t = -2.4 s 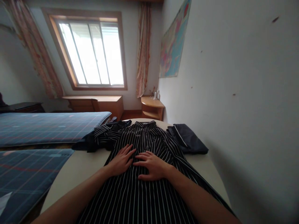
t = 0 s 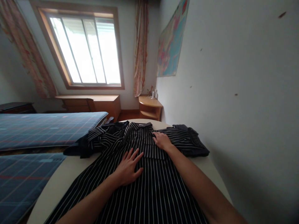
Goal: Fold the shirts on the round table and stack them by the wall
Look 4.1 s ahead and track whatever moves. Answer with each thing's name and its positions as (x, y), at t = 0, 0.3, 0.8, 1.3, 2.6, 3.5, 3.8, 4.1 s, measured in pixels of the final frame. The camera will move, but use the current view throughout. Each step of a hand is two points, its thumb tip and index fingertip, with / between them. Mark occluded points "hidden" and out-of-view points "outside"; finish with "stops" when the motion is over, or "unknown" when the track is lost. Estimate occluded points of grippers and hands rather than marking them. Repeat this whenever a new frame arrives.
black shirt with white pinstripes: (139, 169) (138, 169) (138, 169) (139, 169) (138, 164) (140, 161) (140, 162) (140, 164)
left hand: (142, 169)/(144, 153) (138, 171)/(140, 155) (137, 174)/(138, 157) (137, 154)/(137, 144) unknown
right hand: (154, 137)/(153, 133) (153, 135)/(157, 131) (154, 133)/(155, 130) (144, 143)/(146, 139) (145, 149)/(148, 143) (148, 150)/(150, 142) (148, 152)/(151, 142) (147, 154)/(152, 143)

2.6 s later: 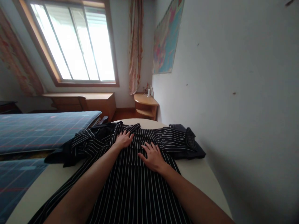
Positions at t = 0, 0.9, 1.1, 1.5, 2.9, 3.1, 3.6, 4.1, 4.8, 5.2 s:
black shirt with white pinstripes: (131, 170) (134, 165) (133, 166) (133, 169) (134, 165) (133, 168) (131, 173) (129, 180) stops
right hand: (138, 153)/(141, 145) (141, 155)/(144, 144) (141, 156)/(145, 145) (140, 158)/(147, 145) (147, 133)/(150, 130) (142, 136)/(144, 135) (140, 158)/(143, 148) (154, 149)/(154, 141) (186, 144)/(186, 138) (188, 146)/(187, 143)

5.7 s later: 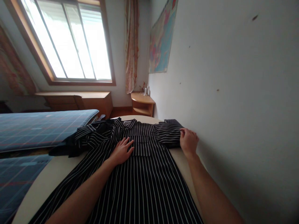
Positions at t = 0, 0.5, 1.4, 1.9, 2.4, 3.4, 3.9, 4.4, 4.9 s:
left hand: (133, 148)/(133, 141) (133, 148)/(133, 141) (132, 147)/(133, 139) (135, 147)/(138, 142) (128, 139)/(129, 132) (127, 142)/(129, 140) (129, 144)/(129, 140) (129, 146)/(130, 140) (136, 154)/(139, 144)
right hand: (182, 132)/(181, 130) (157, 142)/(154, 138) (149, 148)/(149, 135) (146, 163)/(147, 154) (138, 145)/(136, 140) (161, 143)/(157, 140) (164, 142)/(162, 142) (155, 146)/(155, 143) (165, 147)/(167, 149)

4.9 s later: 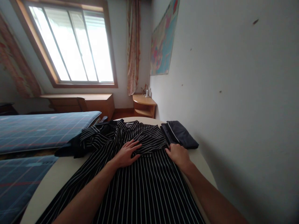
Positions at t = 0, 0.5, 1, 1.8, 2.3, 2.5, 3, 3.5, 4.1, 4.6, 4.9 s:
black shirt with white pinstripes: (131, 170) (132, 170) (132, 170) (132, 170) (131, 170) (130, 170) (126, 170) (128, 166) (129, 161) (125, 163) (124, 163)
left hand: (139, 155)/(142, 145) (142, 159)/(145, 148) (142, 158)/(146, 150) (140, 151)/(143, 150) (141, 156)/(143, 148) (140, 152)/(143, 146) (135, 145)/(139, 140) (143, 134)/(145, 130) (146, 123)/(146, 121) (134, 129)/(135, 124) (134, 132)/(136, 127)
right hand: (168, 148)/(171, 150) (168, 147)/(169, 146) (168, 149)/(162, 143) (168, 150)/(164, 144) (166, 146)/(161, 138) (161, 143)/(155, 136) (142, 159)/(135, 148) (145, 165)/(139, 155) (149, 164)/(142, 150) (141, 175)/(136, 158) (139, 176)/(130, 164)

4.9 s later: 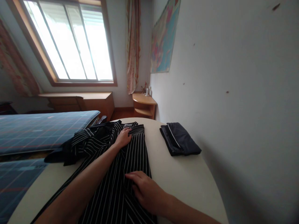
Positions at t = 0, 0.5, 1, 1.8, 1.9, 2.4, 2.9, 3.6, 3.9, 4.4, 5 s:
black shirt with white pinstripes: (119, 172) (121, 171) (129, 166) (125, 181) (124, 184) (123, 191) (123, 192) (127, 191) (126, 183) (126, 176) (125, 178)
left hand: (132, 135)/(133, 130) (136, 147)/(136, 140) (140, 139)/(139, 132) (143, 195)/(152, 187) (149, 223)/(159, 208) outside outside outside/(177, 219) (145, 188)/(155, 185) (150, 184)/(152, 184) (150, 194)/(156, 184)
right hand: (134, 190)/(124, 175) (139, 188)/(136, 165) (154, 183)/(158, 178) (150, 177)/(147, 173) (151, 169)/(148, 166) (151, 167)/(148, 164) (150, 169)/(146, 159) (153, 158)/(156, 161) (143, 143)/(146, 144) (141, 135)/(143, 136) (138, 135)/(138, 137)

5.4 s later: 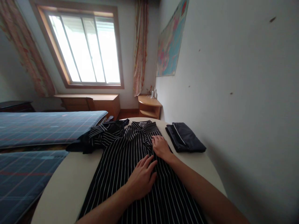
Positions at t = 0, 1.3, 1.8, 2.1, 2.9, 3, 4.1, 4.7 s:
black shirt with white pinstripes: (135, 170) (137, 172) (137, 169) (139, 169) (136, 170) (135, 171) (137, 168) (136, 163)
left hand: (155, 174)/(158, 162) (155, 176)/(160, 164) (152, 172)/(158, 165) (128, 140)/(130, 135) (87, 131)/(92, 130) (91, 135)/(93, 138) (101, 146)/(101, 139) (100, 151)/(104, 147)
right hand: (152, 139)/(151, 138) (157, 149)/(156, 146) (151, 138)/(152, 133) (157, 138)/(157, 134) (157, 138)/(157, 134) unknown

